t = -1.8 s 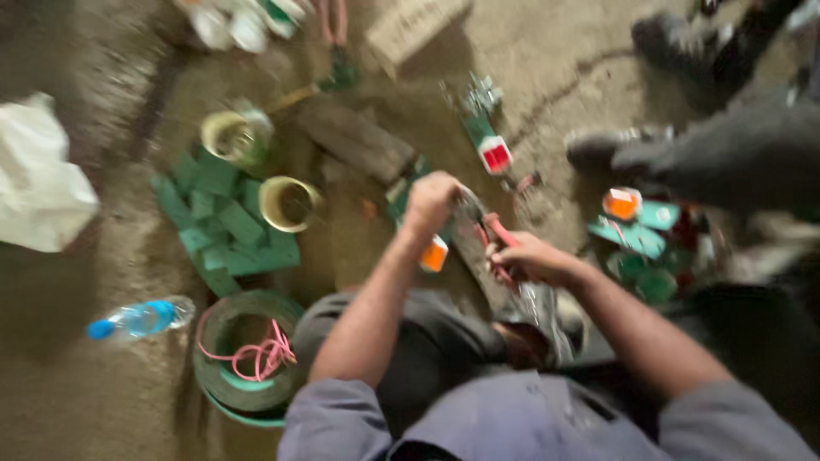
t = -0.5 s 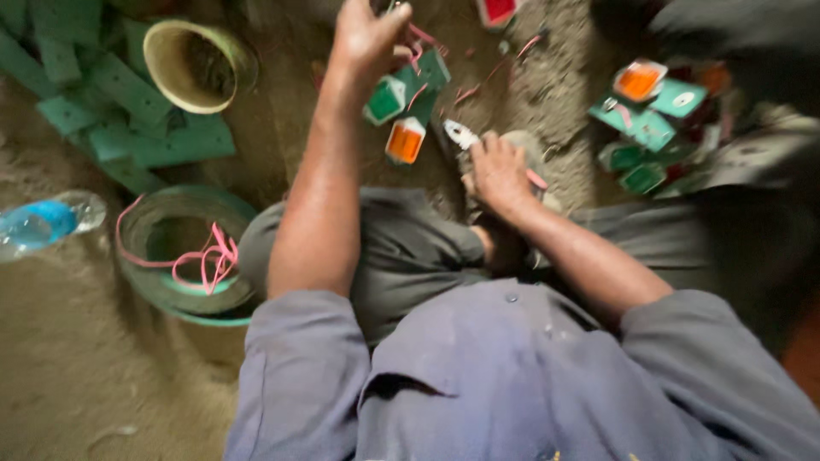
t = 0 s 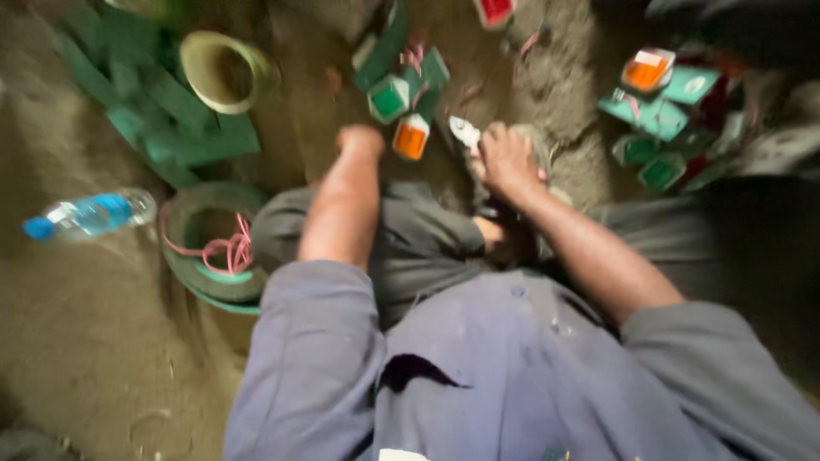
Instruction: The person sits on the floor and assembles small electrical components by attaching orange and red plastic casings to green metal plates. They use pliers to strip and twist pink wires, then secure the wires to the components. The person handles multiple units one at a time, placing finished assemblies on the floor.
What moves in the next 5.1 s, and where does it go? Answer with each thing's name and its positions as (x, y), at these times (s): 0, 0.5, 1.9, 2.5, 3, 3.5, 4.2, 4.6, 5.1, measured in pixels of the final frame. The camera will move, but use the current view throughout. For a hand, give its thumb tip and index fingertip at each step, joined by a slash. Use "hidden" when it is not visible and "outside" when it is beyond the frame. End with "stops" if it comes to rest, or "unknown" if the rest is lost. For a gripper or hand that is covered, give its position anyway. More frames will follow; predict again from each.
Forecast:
pliers with pink handles: (489, 150) (489, 150) (489, 150) (489, 150) (489, 150) (489, 150) (484, 135) (492, 141) (521, 73)
long pink wire: (224, 250) (197, 249) (248, 117) (259, 180) (199, 281) (194, 320) (234, 294) (230, 285) (238, 291)
left hand: (383, 148)/(375, 150) (271, 93)/(258, 96) outside outside outside outside outside (423, 12)/(429, 13) (436, 31)/(443, 34)
right hand: (473, 160)/(484, 144) (452, 151)/(457, 125) (301, 116)/(300, 116) (450, 2)/(445, 2) (114, 198)/(95, 206) (407, 154)/(408, 139) (481, 139)/(493, 138) (516, 187)/(499, 169) (528, 143)/(502, 99)

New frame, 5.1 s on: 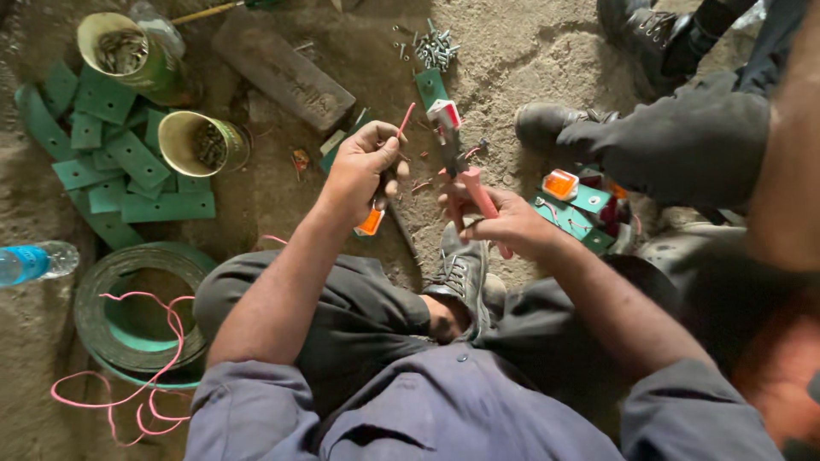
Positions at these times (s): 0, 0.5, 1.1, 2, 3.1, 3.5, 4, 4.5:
pliers with pink handles: (463, 182) (448, 172) (451, 161) (439, 177) (420, 171) (430, 175) (407, 164) (405, 154)
long pink wire: (160, 365) (165, 357) (166, 356) (175, 358) (164, 352) stops
left hand: (395, 139)/(401, 142) (397, 143)/(399, 140) (392, 142)/(396, 134) (406, 156)/(407, 144) (391, 154)/(396, 155) (402, 162)/(409, 169) (404, 146)/(393, 142) (406, 136)/(387, 150)
right hand: (468, 236)/(447, 198) (460, 216)/(450, 182) (468, 202)/(455, 174) (456, 216)/(447, 202) (439, 212)/(419, 179) (446, 198)/(435, 192) (420, 206)/(404, 194) (394, 201)/(392, 188)

